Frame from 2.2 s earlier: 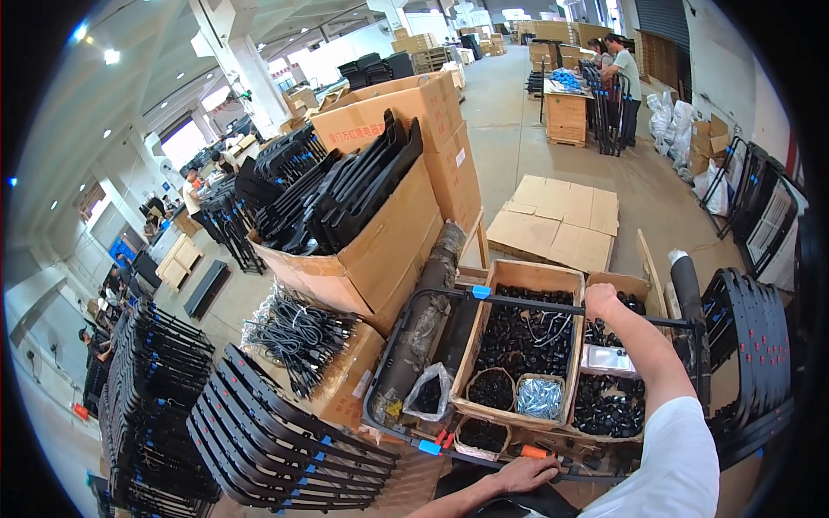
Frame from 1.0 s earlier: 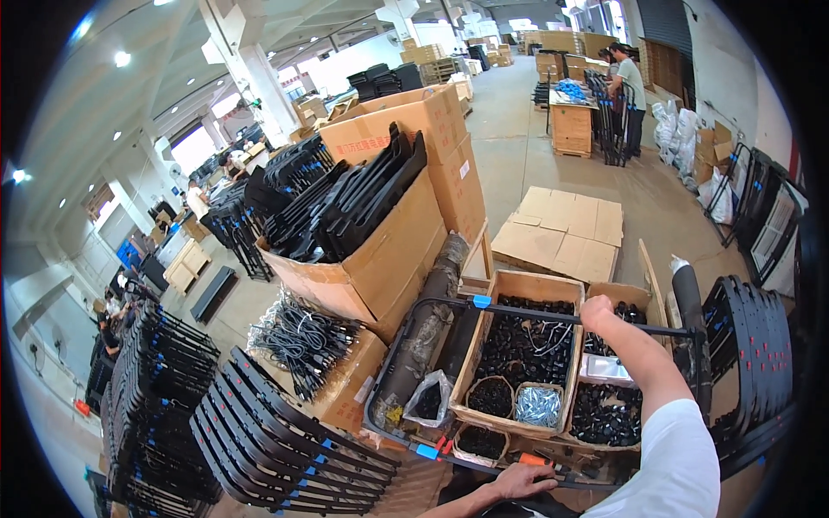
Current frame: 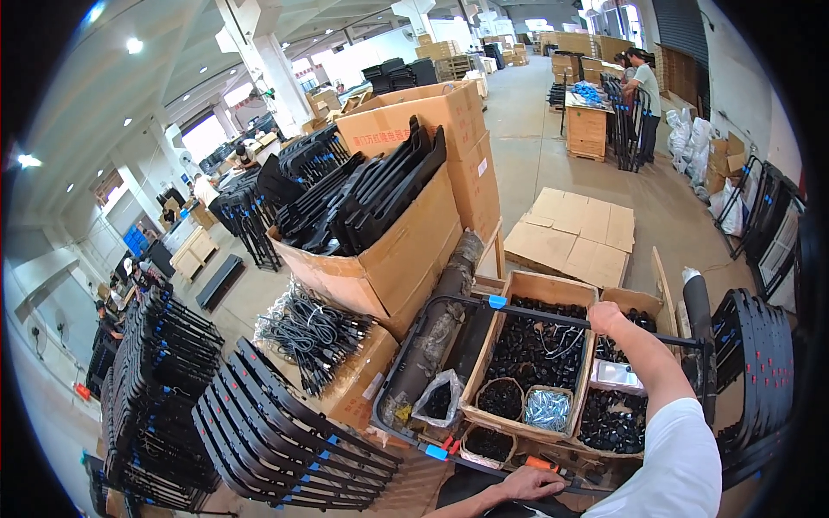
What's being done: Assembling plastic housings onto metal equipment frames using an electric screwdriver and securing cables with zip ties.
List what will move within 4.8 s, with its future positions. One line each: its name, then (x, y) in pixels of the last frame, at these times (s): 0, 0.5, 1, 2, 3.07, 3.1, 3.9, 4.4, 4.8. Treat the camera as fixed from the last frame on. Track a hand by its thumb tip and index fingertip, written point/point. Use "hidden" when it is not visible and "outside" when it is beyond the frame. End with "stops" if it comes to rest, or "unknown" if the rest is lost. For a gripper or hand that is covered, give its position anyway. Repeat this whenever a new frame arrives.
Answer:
black power cord: hidden hidden hidden (312, 346) (288, 328) (303, 330) (464, 432) (465, 426) (467, 423)
left hand: (560, 486)/(563, 481) (561, 492)/(564, 483) (559, 489)/(562, 479) (328, 348)/(327, 347) (291, 337)/(289, 333) (311, 349)/(306, 342) (459, 444)/(457, 432) stops
right hand: (595, 326)/(597, 323) (592, 324)/(598, 312) (582, 354)/(600, 322) (561, 484)/(579, 472) (577, 506)/(596, 491) (581, 511)/(598, 495) (576, 501)/(583, 493) (575, 496)/(583, 487) (583, 498)/(590, 492)

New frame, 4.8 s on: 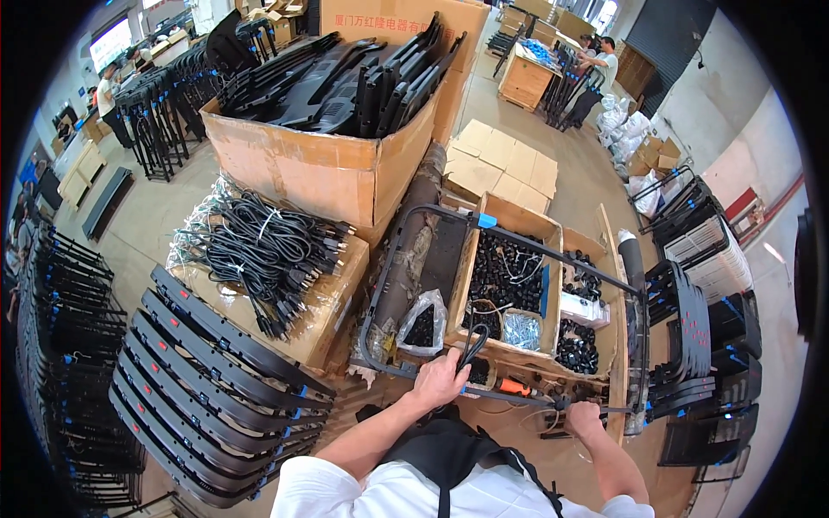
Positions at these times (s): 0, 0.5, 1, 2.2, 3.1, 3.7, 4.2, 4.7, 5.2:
black power cord: (470, 348) (473, 347) (472, 348) (480, 366) (552, 410) (530, 429) (469, 426) (417, 423) (398, 406)
left hand: (468, 367)/(457, 358) (469, 367)/(459, 359) (469, 368)/(459, 359) (467, 390)/(463, 404) (463, 423)/(460, 397) (508, 404)/(517, 408) (468, 417)/(471, 421) (414, 409)/(414, 412) (390, 378)/(396, 379)
right hand: (568, 414)/(572, 409) (570, 422)/(571, 414) (561, 417)/(571, 407) (528, 294)/(514, 301) (593, 342)/(574, 345) (539, 423)/(521, 426) (475, 421)/(469, 433) (418, 407)/(415, 402) (404, 397)/(402, 401)

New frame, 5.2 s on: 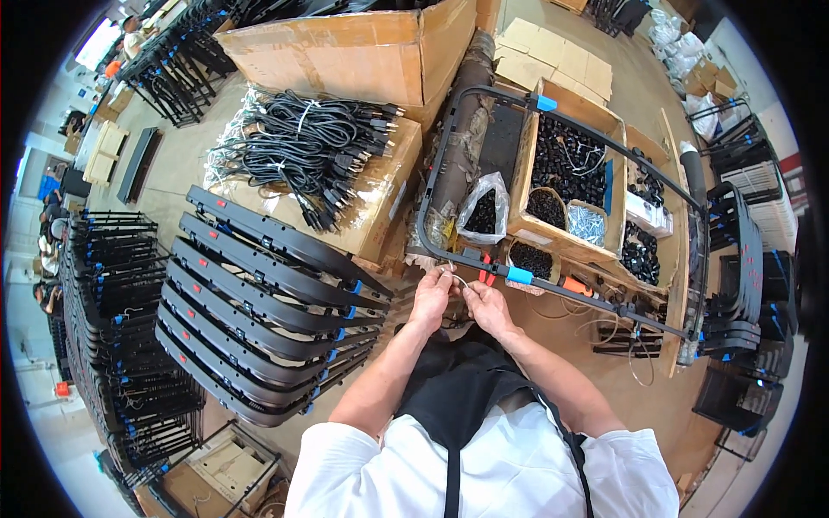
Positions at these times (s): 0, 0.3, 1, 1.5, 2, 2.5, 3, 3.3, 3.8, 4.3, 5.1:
black power cord: (459, 300) (457, 300) (449, 296) (449, 297) (442, 289) (445, 298) (447, 286) (459, 254) (456, 230) (450, 222) (452, 223)
left hand: (450, 270)/(455, 271) (452, 271)/(462, 273) (450, 270)/(455, 279) (449, 271)/(453, 277) (432, 280)/(422, 272) (441, 319)/(442, 325) (435, 311)/(442, 317) (435, 301)/(442, 298) (449, 272)/(454, 277) stops
right hand: (465, 291)/(462, 295) (463, 292)/(460, 300) (449, 294)/(448, 308) (449, 292)/(447, 306) (449, 286)/(442, 298) (447, 283)/(451, 285) (455, 237)/(457, 249) (501, 198)/(491, 203) (469, 193)/(474, 207) (442, 202)/(449, 219) (484, 227)/(487, 226)

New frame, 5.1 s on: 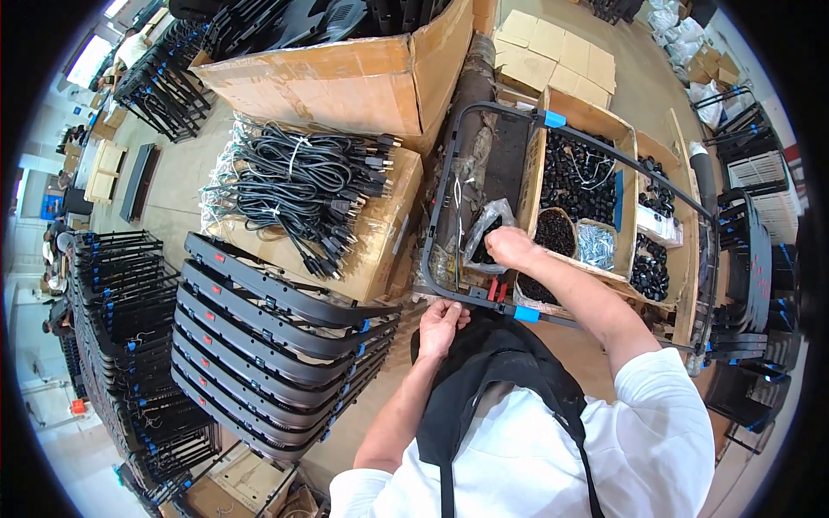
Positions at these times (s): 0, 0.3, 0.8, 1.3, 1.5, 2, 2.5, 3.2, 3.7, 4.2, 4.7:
black power cord: (457, 253) (458, 252) (459, 253) (461, 253) (461, 254) (458, 269) (459, 269) (453, 291) (448, 301) (444, 304) (453, 299)
small black cord clip: hidden hidden (491, 241) (492, 265) (489, 308) (463, 303) (459, 305) (447, 311) (445, 312) stops
left hand: (457, 304)/(461, 307) (457, 304)/(462, 308) (458, 301)/(463, 305) (459, 300)/(463, 304) (459, 299)/(463, 304) (456, 298)/(457, 301) (456, 300)/(460, 311) (445, 317)/(448, 316) (447, 317)/(450, 318) (446, 319)/(450, 321) (441, 322)/(444, 323)
right hand: (490, 252)/(494, 250) (482, 258)/(486, 253) (492, 249)/(490, 241) (500, 266)/(494, 263) (496, 313)/(493, 305) (469, 303)/(464, 301) (464, 304)/(455, 298) (456, 310)/(447, 302) (454, 315)/(448, 307) (449, 319)/(447, 315) (458, 345)/(459, 329)

